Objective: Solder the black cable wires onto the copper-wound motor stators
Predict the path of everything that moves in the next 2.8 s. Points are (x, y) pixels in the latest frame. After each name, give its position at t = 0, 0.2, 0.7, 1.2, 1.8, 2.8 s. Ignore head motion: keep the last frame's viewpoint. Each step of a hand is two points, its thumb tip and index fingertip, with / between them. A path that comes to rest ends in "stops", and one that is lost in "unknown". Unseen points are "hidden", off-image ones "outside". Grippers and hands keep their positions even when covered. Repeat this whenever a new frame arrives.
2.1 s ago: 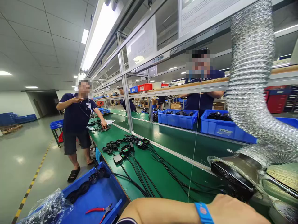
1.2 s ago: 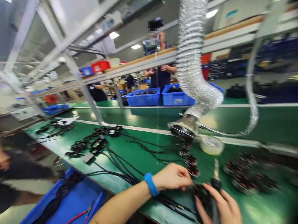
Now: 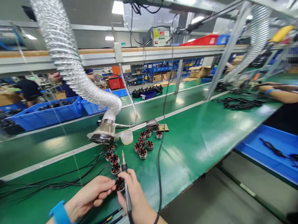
soldering iron: (126, 185) (126, 185) (121, 173) (117, 173) (122, 180) (115, 186)
copper-wound motor stator: (120, 184) (120, 185) (113, 170) (110, 170) (113, 182) hidden
left hand: (118, 180)/(113, 190) (118, 181)/(110, 192) (115, 178)/(114, 181) (113, 179)/(109, 185) (113, 183)/(105, 193) (104, 182)/(104, 189)
right hand: (123, 195)/(117, 176) (123, 194)/(116, 176) (115, 174)/(111, 168) (109, 179)/(109, 170) (116, 177)/(112, 170) (111, 184)/(103, 178)

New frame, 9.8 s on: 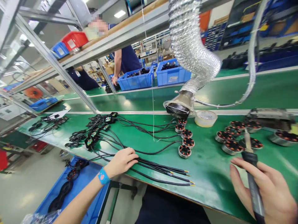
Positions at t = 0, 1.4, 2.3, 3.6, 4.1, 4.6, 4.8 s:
soldering iron: (251, 174) (245, 159) (243, 161) (217, 154) (211, 153) (205, 153) (206, 159)
copper-wound motor stator: (185, 151) (193, 144) (179, 136) stops
copper-wound motor stator: (232, 147) (242, 149) (228, 156) (208, 155) (201, 153) (194, 152) (194, 151)
thin silver solder wire: (153, 93) (153, 93) (153, 93) (153, 93) (153, 93) (154, 87) (155, 86)
black cable with stripped end: (135, 159) (146, 148) stops
left hand: (137, 161)/(139, 159) (199, 160)/(200, 142) (162, 145)/(159, 143) (115, 128)/(117, 129) (165, 138)/(162, 139) (175, 135)/(179, 138) (177, 136)/(178, 141)
right hand: (230, 166)/(236, 155) (236, 152)/(232, 142) (223, 156)/(227, 145) (204, 152)/(205, 147) unknown

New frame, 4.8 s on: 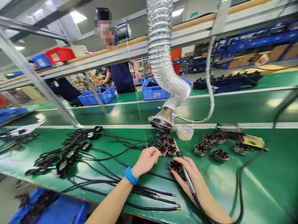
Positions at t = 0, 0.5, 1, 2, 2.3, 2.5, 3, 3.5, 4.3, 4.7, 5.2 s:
soldering iron: (186, 174) (187, 174) (187, 176) (186, 176) (187, 174) (186, 174) (189, 173) (189, 173) (187, 173) (188, 168) (180, 172)
thin silver solder wire: (138, 103) (139, 100) (141, 102) (142, 101) (142, 99) (143, 100) (143, 100) (144, 97) (142, 100) (144, 100) (140, 99)
left hand: (161, 151)/(162, 156) (169, 163)/(168, 168) (172, 164)/(169, 172) (172, 166)/(172, 174) (171, 159)/(169, 163) (175, 161)/(170, 166) (173, 158)/(170, 168) (170, 157)/(170, 169) (171, 163)/(169, 163) (170, 163)/(168, 167) (165, 158)/(164, 162)
right hand: (175, 168)/(175, 159) (175, 170)/(174, 160) (178, 172)/(176, 160) (178, 172)/(175, 161) (177, 172)/(177, 160) (177, 172)/(176, 161) (180, 171)/(178, 160) (179, 171)/(179, 160) (176, 170)/(176, 158) (173, 161)/(176, 155) (169, 163)/(171, 162)

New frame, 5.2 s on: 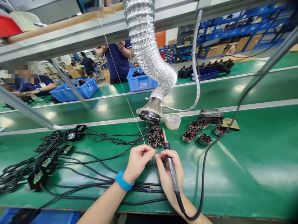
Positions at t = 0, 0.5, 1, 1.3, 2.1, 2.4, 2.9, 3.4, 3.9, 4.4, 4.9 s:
soldering iron: (170, 163) (172, 164) (175, 163) (192, 164) (193, 169) (193, 169) (194, 169) (194, 170) (174, 161) (164, 160) (168, 160)
left hand: (155, 151)/(155, 155) (160, 162)/(159, 165) (158, 155)/(157, 159) (155, 150)/(154, 153) (156, 152)/(156, 154) (157, 152)/(156, 154) (156, 152)/(156, 155) (156, 152)/(155, 154) (156, 153)/(155, 156) stops
right hand: (159, 156)/(161, 155) (162, 157)/(160, 154) (165, 157)/(164, 153) (180, 156)/(175, 151) (178, 160)/(174, 157) (179, 161)/(175, 158) (180, 160)/(175, 157) (179, 160)/(175, 157) (165, 155)/(163, 148) (161, 158)/(155, 147) (163, 156)/(159, 146)

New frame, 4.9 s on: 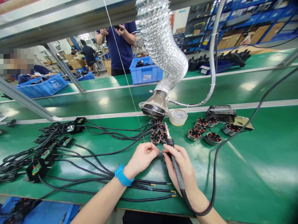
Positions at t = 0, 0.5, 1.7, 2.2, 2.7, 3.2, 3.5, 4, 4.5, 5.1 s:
soldering iron: (174, 161) (206, 184) (206, 180) (193, 175) (172, 162) (174, 164) (176, 164) (180, 163) (202, 188) (199, 187)
right hand: (168, 155)/(165, 145) (190, 169)/(182, 167) (191, 167)/(183, 164) (178, 160)/(173, 153) (166, 155)/(161, 145) (168, 159)/(163, 150) (168, 160)/(165, 150) (171, 156)/(170, 147) (192, 180)/(187, 174) (189, 177)/(184, 172)

